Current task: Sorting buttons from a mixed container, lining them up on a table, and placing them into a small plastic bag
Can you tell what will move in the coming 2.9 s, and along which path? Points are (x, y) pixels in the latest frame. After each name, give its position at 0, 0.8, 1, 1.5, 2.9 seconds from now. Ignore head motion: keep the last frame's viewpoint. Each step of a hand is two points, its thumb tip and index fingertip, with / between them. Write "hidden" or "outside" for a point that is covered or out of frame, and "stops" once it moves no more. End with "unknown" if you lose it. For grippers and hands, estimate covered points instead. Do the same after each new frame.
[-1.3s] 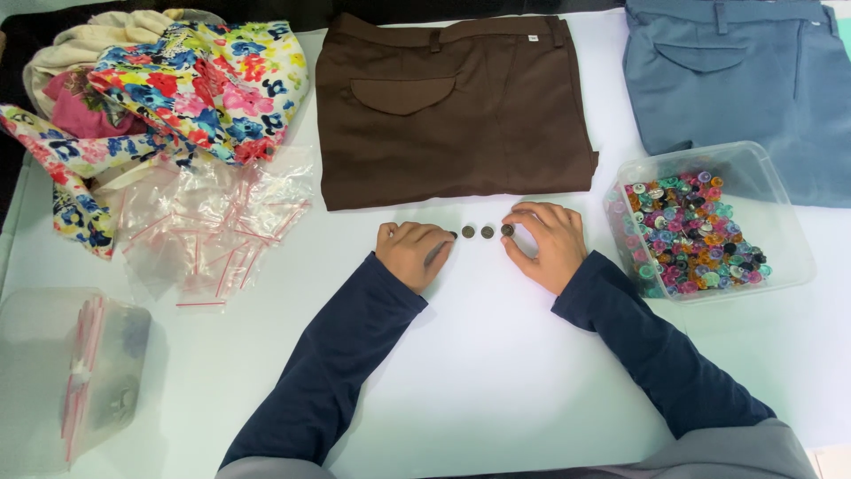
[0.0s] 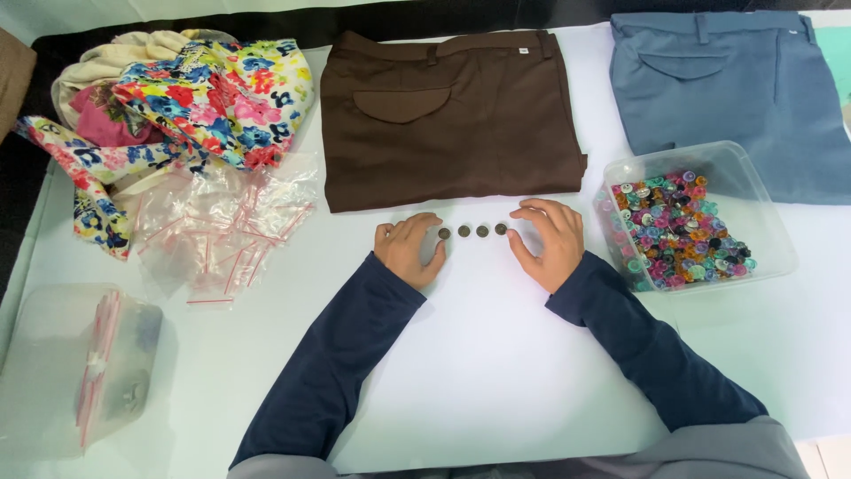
left hand: (440, 242)/(440, 223) (676, 240)/(687, 202) (654, 239)/(661, 204) (639, 235)/(638, 218) (674, 222)/(678, 200)
right hand: (512, 232)/(513, 217) (703, 198)/(709, 181) (686, 217)/(684, 184) (668, 229)/(667, 200) (693, 206)/(694, 173)

